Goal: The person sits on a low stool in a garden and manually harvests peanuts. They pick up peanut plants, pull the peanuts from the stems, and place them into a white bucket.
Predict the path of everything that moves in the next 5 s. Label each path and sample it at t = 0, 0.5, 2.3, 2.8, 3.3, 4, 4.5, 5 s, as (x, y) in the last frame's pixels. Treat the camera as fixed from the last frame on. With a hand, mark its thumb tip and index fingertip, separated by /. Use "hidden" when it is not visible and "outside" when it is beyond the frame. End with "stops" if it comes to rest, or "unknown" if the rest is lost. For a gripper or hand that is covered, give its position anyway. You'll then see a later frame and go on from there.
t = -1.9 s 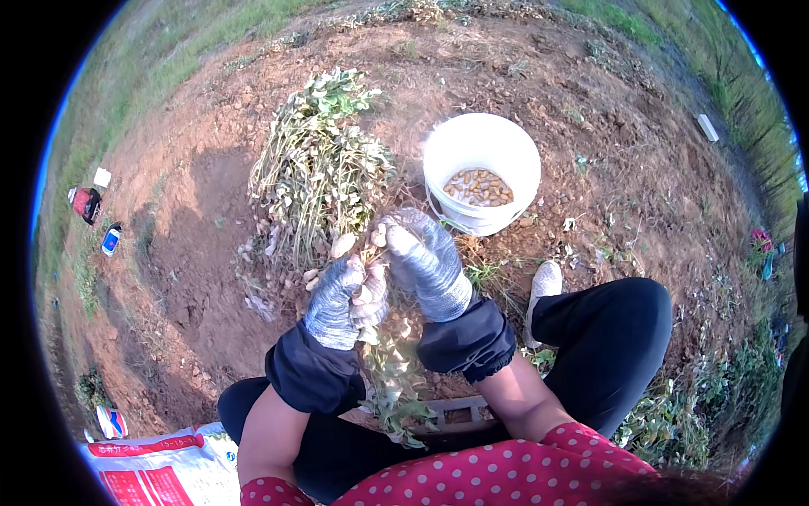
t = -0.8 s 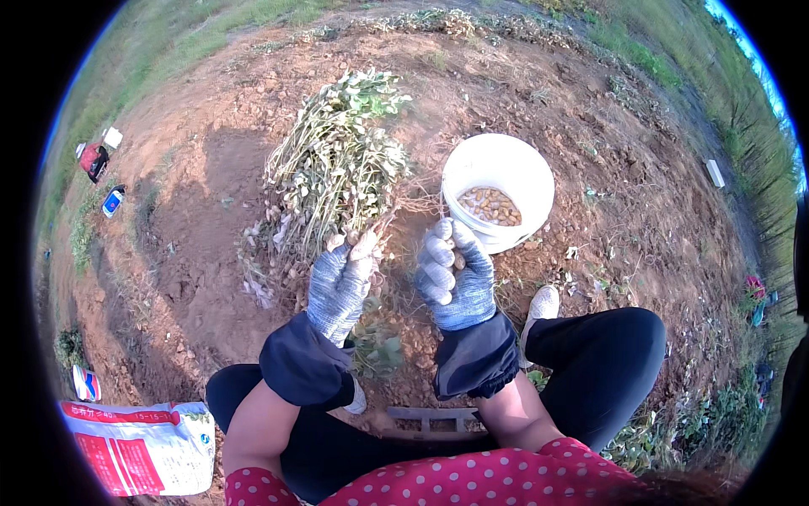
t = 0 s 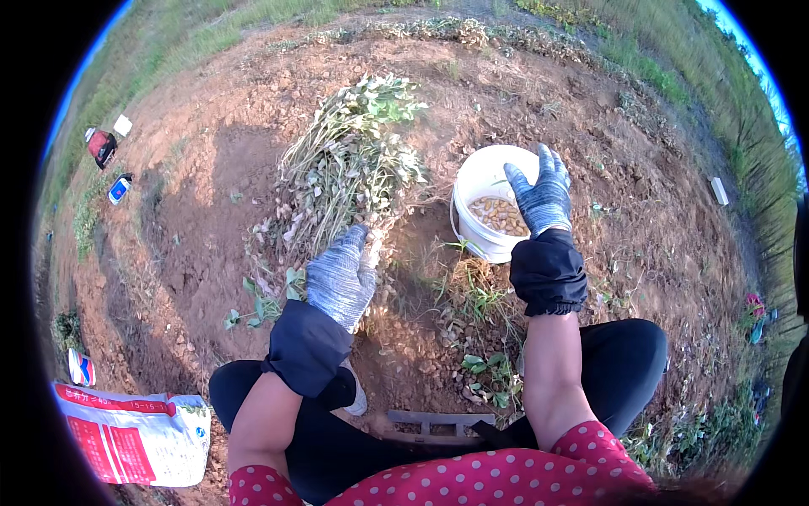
peanut plant with sparse leaves: (335, 266) (313, 274) (205, 356) stops
slender peanut plant: hidden hidden (306, 188) (352, 234) (378, 285) (408, 277) (460, 254) (535, 256)
bushy peanut plant: hidden hidden (257, 230) (305, 247) (336, 287) (346, 290) (295, 282) (241, 283)
left hand: (363, 252)/(359, 227) (362, 259)/(363, 241) (210, 216)/(216, 206) (273, 210)/(291, 210) (329, 240)/(323, 221) (326, 243)/(320, 220) (234, 224)/(246, 216) (191, 254)/(183, 250)
right hand: (513, 167)/(537, 152) (381, 254)/(381, 239) (269, 143)/(265, 97) (294, 150)/(327, 100) (370, 236)/(388, 205) (423, 236)/(438, 213) (502, 219)/(521, 196) (614, 219)/(614, 210)

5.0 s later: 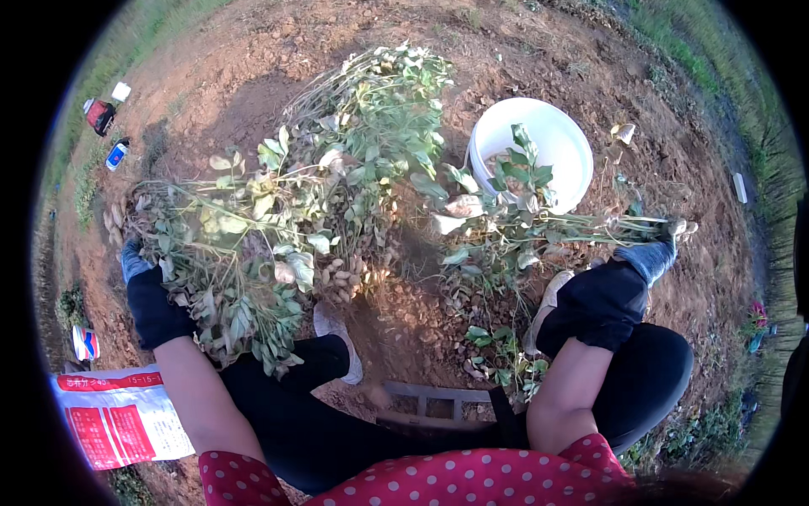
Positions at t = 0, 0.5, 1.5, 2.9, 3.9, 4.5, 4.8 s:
slender peanut plant: (562, 230) (607, 275) (420, 240) (394, 311) (403, 308) (380, 284) (384, 289)
bushy peanut plant: (227, 247) (314, 238) (341, 167) stops
left hand: (173, 221)/(166, 216) (285, 188)/(257, 157) (422, 244)/(412, 202) (371, 233)/(401, 208) (392, 249)/(406, 232) (346, 177)/(359, 172) (371, 172)/(372, 153)
right hand: (657, 204)/(656, 194) (663, 195)/(686, 182) (432, 245)/(444, 196) (480, 210)/(451, 209) (483, 224)/(452, 213) (452, 222)/(428, 235) (421, 283)/(410, 288)

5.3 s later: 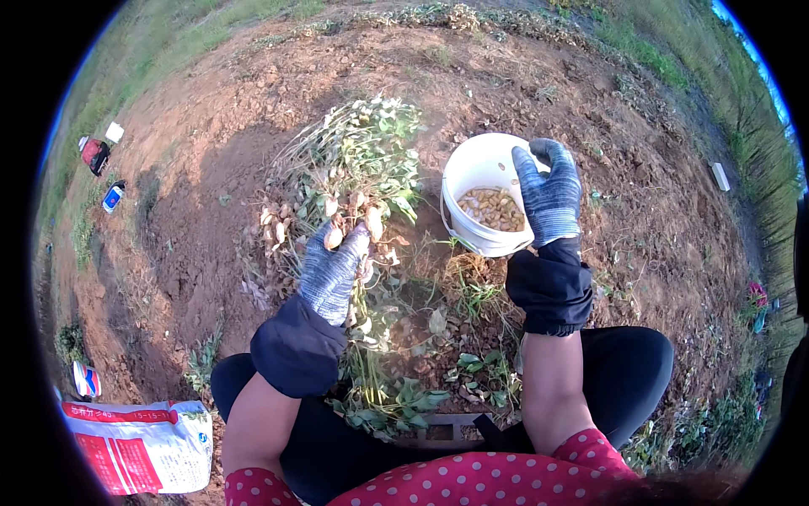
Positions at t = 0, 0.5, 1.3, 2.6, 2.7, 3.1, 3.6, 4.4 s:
slender peanut plant: (367, 316) (363, 329) (372, 332) (126, 369) hidden hidden hidden hidden
bushy peanut plant: (323, 219) (323, 219) (323, 219) (323, 219) (323, 219) (287, 313) (292, 289) (408, 331)
left hand: (362, 227)/(368, 223) (357, 222)/(358, 222) (394, 255)/(391, 234) (66, 354)/(58, 341) (121, 328)/(102, 327) (225, 284)/(222, 288) (290, 243)/(313, 224) (368, 286)/(363, 242)
right hand: (519, 153)/(535, 148) (462, 241)/(431, 253) (389, 236)/(389, 214) (360, 261)/(367, 249) (325, 288)/(347, 251) (330, 290)/(337, 266) (332, 312)/(360, 248) (414, 237)/(411, 220)

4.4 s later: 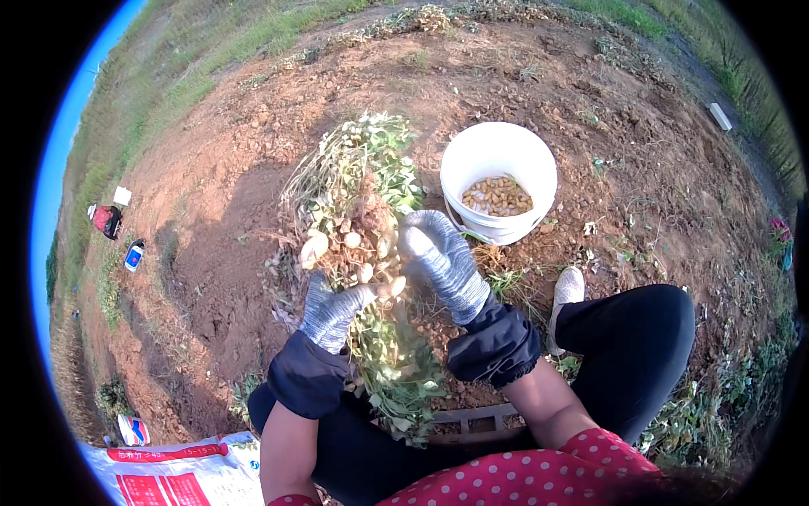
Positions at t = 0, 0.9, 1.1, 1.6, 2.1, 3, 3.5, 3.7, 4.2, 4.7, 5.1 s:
bushy peanut plant: (373, 310) (396, 308) (377, 315) (382, 308) (368, 310) (379, 303) (362, 305) (362, 309) (373, 302) (375, 312) (373, 316)
left hand: (379, 291)/(369, 251) (399, 307)/(409, 273) (359, 310)/(379, 283) (368, 282)/(384, 259) (351, 286)/(369, 274) (378, 279)/(382, 255) (343, 265)/(357, 252) (366, 273)/(366, 254) (384, 276)/(379, 245) (383, 268)/(388, 258) (385, 274)/(374, 249)
right hand: (409, 238)/(408, 222) (408, 229)/(413, 236) (444, 227)/(455, 228) (403, 255)/(406, 217) (430, 226)/(418, 243) (386, 264)/(391, 261) (437, 240)/(424, 256) (368, 277)/(355, 245) (380, 254)/(386, 239) (401, 315)/(402, 328) (390, 228)/(391, 219)

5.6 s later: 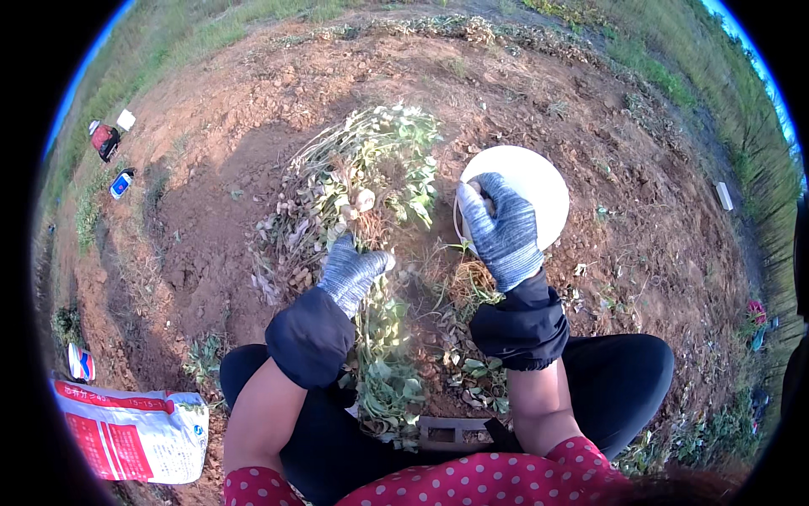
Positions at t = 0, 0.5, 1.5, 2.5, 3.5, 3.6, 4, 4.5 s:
bushy peanut plant: (377, 297) (394, 307) (395, 313) (406, 292) (395, 302) (404, 299) (388, 302) (389, 306)
left hand: (387, 255)/(363, 236) (417, 269)/(418, 237) (416, 270)/(414, 244) (398, 263)/(411, 262) (392, 241)/(400, 234) (408, 239)/(414, 243) (382, 235)/(402, 242) (381, 245)/(397, 245)
right hand: (459, 198)/(465, 188) (442, 205)/(421, 200) (448, 223)/(443, 233) (427, 290)/(414, 263) (407, 247)/(437, 212) (434, 239)/(441, 219) (417, 259)/(412, 239) (419, 258)/(421, 239)

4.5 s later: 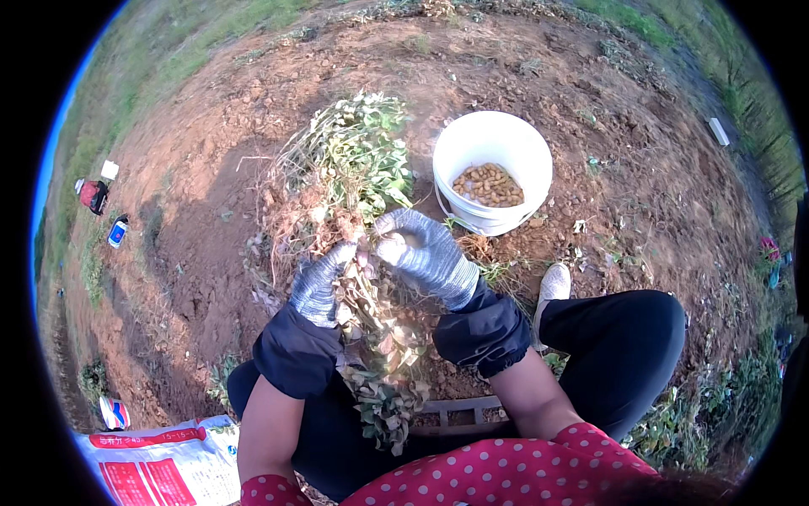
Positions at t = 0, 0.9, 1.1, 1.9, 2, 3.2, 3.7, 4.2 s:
bushy peanut plant: (364, 304) (361, 301) (365, 300) (185, 297) (126, 321) hidden hidden hidden
peanut plant with many pods: hidden hidden hidden hidden hidden (300, 234) (355, 294) (339, 264)
left hand: (345, 244)/(364, 241) (351, 236)/(351, 226) (350, 237)/(359, 224) (79, 324)/(81, 301) (73, 359)/(70, 339) (223, 269)/(224, 254) (195, 225)/(182, 199) (331, 236)/(332, 218)
right hand: (382, 251)/(383, 230) (381, 228)/(371, 226) (350, 230)/(362, 202) (539, 121)/(532, 120) (530, 139)/(520, 139) (361, 251)/(358, 193) (372, 272)/(380, 257) (340, 318)/(353, 262)

